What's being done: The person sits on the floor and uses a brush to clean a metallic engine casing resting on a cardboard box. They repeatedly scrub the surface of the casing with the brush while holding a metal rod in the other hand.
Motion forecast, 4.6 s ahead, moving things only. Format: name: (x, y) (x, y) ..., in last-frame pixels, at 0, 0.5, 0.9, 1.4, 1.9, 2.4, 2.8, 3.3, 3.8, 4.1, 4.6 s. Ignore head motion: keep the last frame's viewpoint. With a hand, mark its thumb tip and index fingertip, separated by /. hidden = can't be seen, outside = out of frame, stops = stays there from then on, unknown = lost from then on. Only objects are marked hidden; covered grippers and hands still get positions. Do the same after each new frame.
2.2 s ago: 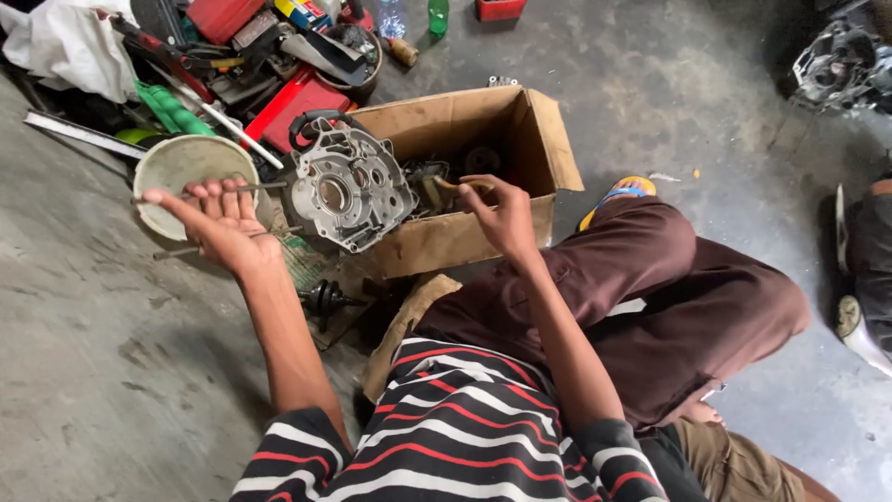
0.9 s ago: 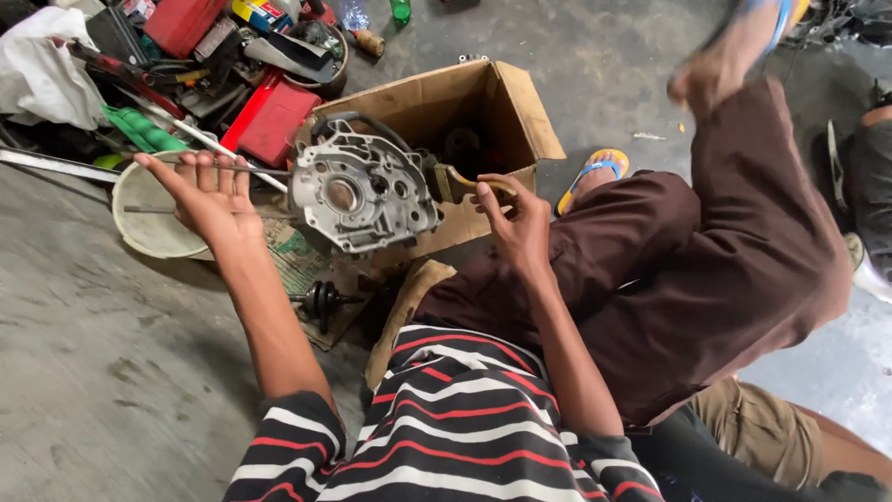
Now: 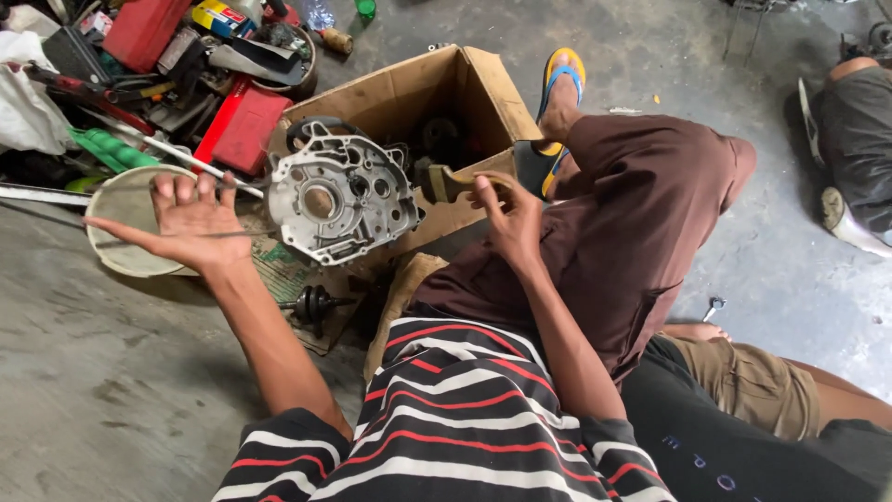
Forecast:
silver engine casing with long studs: (341, 198) (349, 167) (345, 187) (366, 183) (367, 161) (331, 173) (312, 182) (319, 173) (341, 191) (344, 190) (357, 160)
paintbrush with yellow handle: (454, 181) (463, 173) (449, 178) (464, 176) (473, 172) (442, 118) (481, 148) (489, 134) (499, 140) (491, 140) (501, 34)
open cardboard box: (415, 144) (415, 144) (415, 144) (415, 144) (415, 144) (415, 144) (409, 152) (412, 145) (420, 149) (421, 147) (435, 142)
left hand: (92, 230)/(174, 202) (131, 232)/(194, 186) (150, 254)/(201, 226) (136, 210)/(214, 177) (191, 229)/(233, 202) (131, 264)/(181, 215) (97, 282)/(156, 235) (102, 265)/(158, 209) (144, 275)/(197, 230) (137, 261)/(196, 222) (153, 232)/(210, 199)
right hand: (478, 180)/(473, 178) (502, 171)/(490, 171) (485, 177)/(475, 169) (504, 180)/(493, 175) (514, 176)/(504, 173) (464, 108)/(455, 104) (437, 186)/(436, 165) (442, 188)/(448, 177) (456, 188)/(465, 180) (441, 200)/(447, 173) (451, 55)/(446, 34)

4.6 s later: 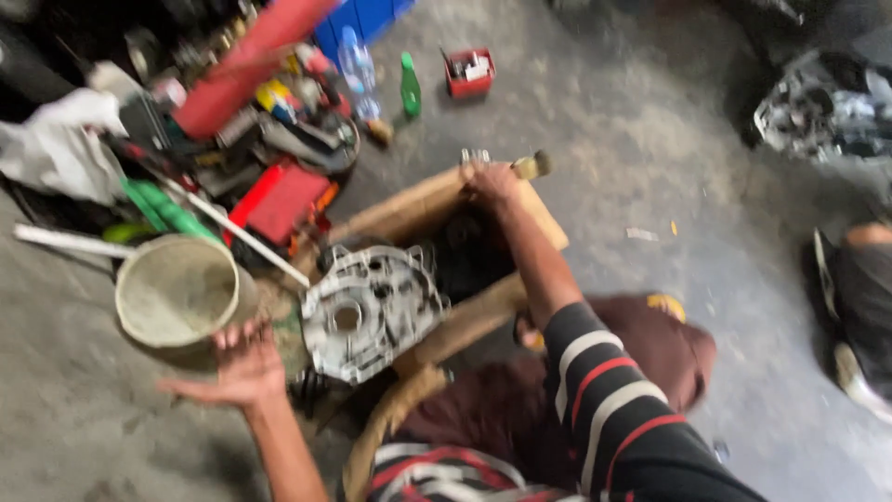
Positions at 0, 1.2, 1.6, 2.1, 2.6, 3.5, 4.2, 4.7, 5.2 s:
silver engine casing with long studs: (369, 310) (338, 274) (346, 297) (342, 312) (346, 310) (356, 346) (328, 329) (314, 341) (307, 338)
paintbrush with yellow handle: (516, 169) (489, 208) (491, 273) (488, 292) (494, 235) (465, 354) (446, 367) (427, 335) (381, 338)
open cardboard box: (446, 262) (448, 248) (445, 248) (444, 256) (437, 281) stops
left hand: (166, 391)/(225, 350) (121, 359)/(188, 315) (150, 396)/(203, 348) (135, 390)/(194, 342) (159, 387)/(210, 345) (118, 377)/(216, 320) (103, 400)/(181, 323) (93, 449)/(159, 390) (94, 444)/(164, 372)
right hand: (469, 181)/(465, 163) (438, 224)/(450, 218) (449, 269)/(449, 268) (433, 292)/(445, 292) (484, 230)/(483, 240) (527, 350)/(489, 340) (501, 365)/(472, 352) (470, 339)/(449, 334) (406, 366)/(403, 353)

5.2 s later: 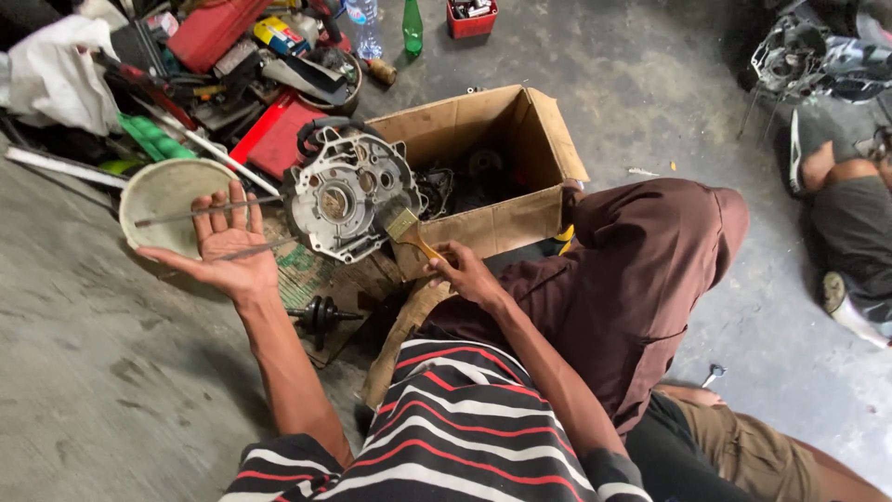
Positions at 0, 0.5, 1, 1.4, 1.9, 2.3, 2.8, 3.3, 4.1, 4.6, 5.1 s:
silver engine casing with long studs: (348, 192) (347, 191) (361, 190) (352, 189) (364, 192) (374, 212) (371, 210) (369, 203) (408, 189) (376, 203) (367, 201)
paintbrush with yellow handle: (408, 231) (442, 208) (445, 211) (456, 208) (464, 199) (478, 204) (463, 210) (457, 214) (480, 201) (488, 209) (480, 211)
left hand: (146, 253)/(209, 206) (148, 247)/(211, 189) (150, 247)/(224, 195) (130, 241)/(203, 188) (147, 263)/(206, 211) (195, 255)/(235, 226) (209, 238)/(238, 214) (212, 206)/(238, 206) (248, 130)/(285, 130) (181, 193)/(229, 174) (172, 185)/(221, 185)
right hand: (433, 257)/(428, 251) (450, 238)/(456, 232) (450, 237)/(452, 237) (463, 238)/(466, 234) (468, 231)/(472, 222) (488, 238)/(491, 226) (474, 242)/(477, 229) (469, 244)/(472, 233) (491, 236)/(487, 226) (497, 243)/(494, 237) (489, 243)/(491, 234)

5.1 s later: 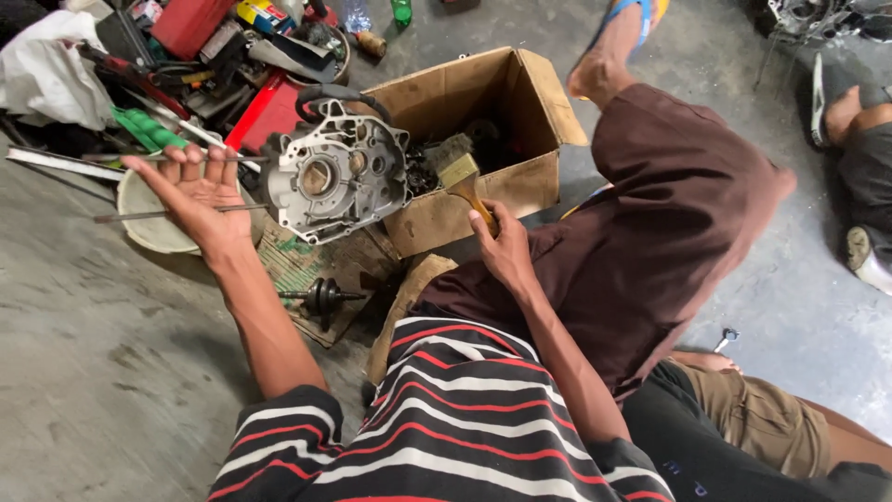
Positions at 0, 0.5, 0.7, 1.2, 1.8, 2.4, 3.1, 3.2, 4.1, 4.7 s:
silver engine casing with long studs: (339, 174) (326, 175) (320, 180) (317, 182) (323, 182) (323, 175) (423, 178) (421, 183) (402, 183) (402, 174)
paintbrush with yellow handle: (463, 180) (401, 159) (407, 190) (421, 178) (399, 126) (405, 115) (511, 136) (503, 143) (478, 149) (499, 131)
left hand: (130, 166)/(186, 165) (141, 217)/(190, 207) (138, 238)/(181, 221) (135, 239)/(183, 224) (131, 243)/(178, 227) (137, 246)/(174, 225) (275, 196)/(301, 186) (276, 197)/(302, 186) (272, 202)/(288, 194) (253, 217)/(281, 200)
right hand: (472, 213)/(476, 204) (422, 185)/(417, 178) (428, 211)/(431, 215) (434, 203)/(444, 212) (387, 172)/(407, 166) (364, 160)/(397, 159) (460, 156)/(493, 176) (458, 167)/(491, 182) (465, 185)/(484, 185) (488, 164)/(498, 174)

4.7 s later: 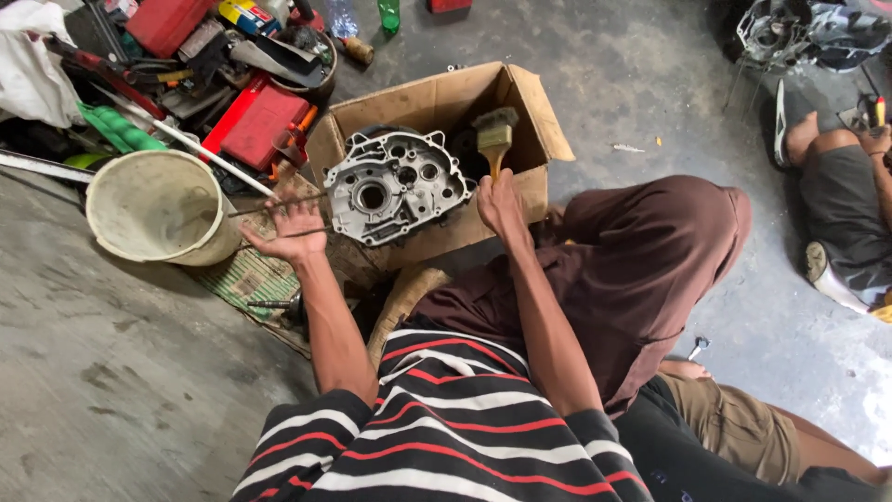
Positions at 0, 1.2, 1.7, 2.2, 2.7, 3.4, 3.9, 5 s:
silver engine casing with long studs: (394, 185) (392, 183) (377, 172) (393, 176) (412, 168) (420, 172) (433, 181) (400, 187)
paintbrush with yellow handle: (495, 145) (461, 181) (453, 190) (457, 197) (467, 183) (472, 193) (485, 199) (458, 195)
left hand: (239, 228)/(270, 209) (229, 219)/(268, 202) (157, 173)/(239, 143) (189, 139)/(265, 131) (262, 68)/(332, 65) (221, 133)/(304, 111) (270, 132)/(346, 111) (207, 176)/(292, 149)
right hand: (484, 178)/(492, 188) (477, 175)/(475, 178) (464, 189)/(465, 187) (457, 198)/(458, 194) (477, 184)/(477, 177) (478, 202)/(478, 195) (487, 206)/(490, 198) (472, 200)/(495, 221)

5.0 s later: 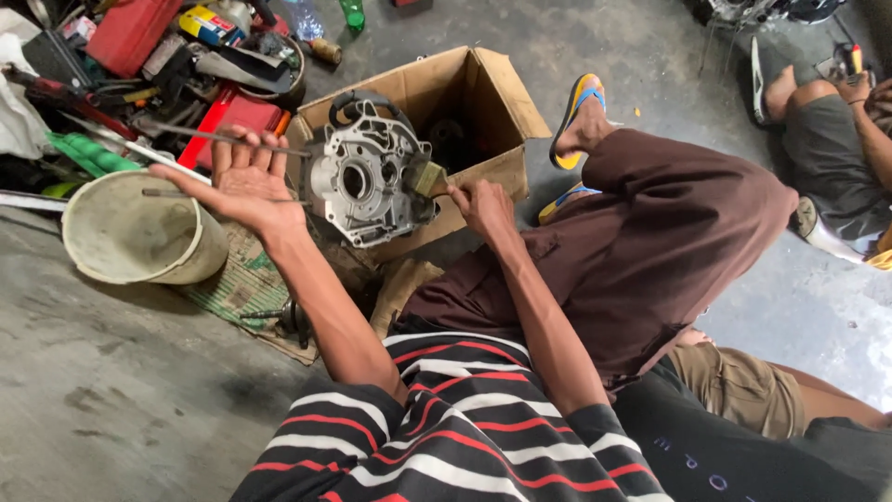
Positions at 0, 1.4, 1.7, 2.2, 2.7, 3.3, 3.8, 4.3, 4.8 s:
silver engine casing with long studs: (367, 176) (367, 176) (365, 176) (368, 177) (370, 171) (381, 155) (378, 159) (366, 165) (359, 171)
paintbrush with yellow handle: (435, 183) (439, 183) (436, 184) (439, 186) (432, 175) (425, 170) (422, 167) (427, 178) (425, 193)
left hand: (161, 181)/(250, 148) (167, 155)/(252, 116) (170, 156)/(252, 120) (172, 154)/(256, 119) (174, 153)/(257, 116) (196, 147)/(276, 108) (173, 146)/(256, 122) (160, 189)/(238, 151) (145, 184)/(235, 147)
right hand: (449, 187)/(474, 205) (453, 188)/(460, 205) (448, 190)/(459, 205) (451, 193)/(467, 209) (442, 183)/(457, 204) (442, 195)/(454, 198) (438, 188)/(446, 184) (440, 193)/(453, 192) (439, 201)/(461, 200)

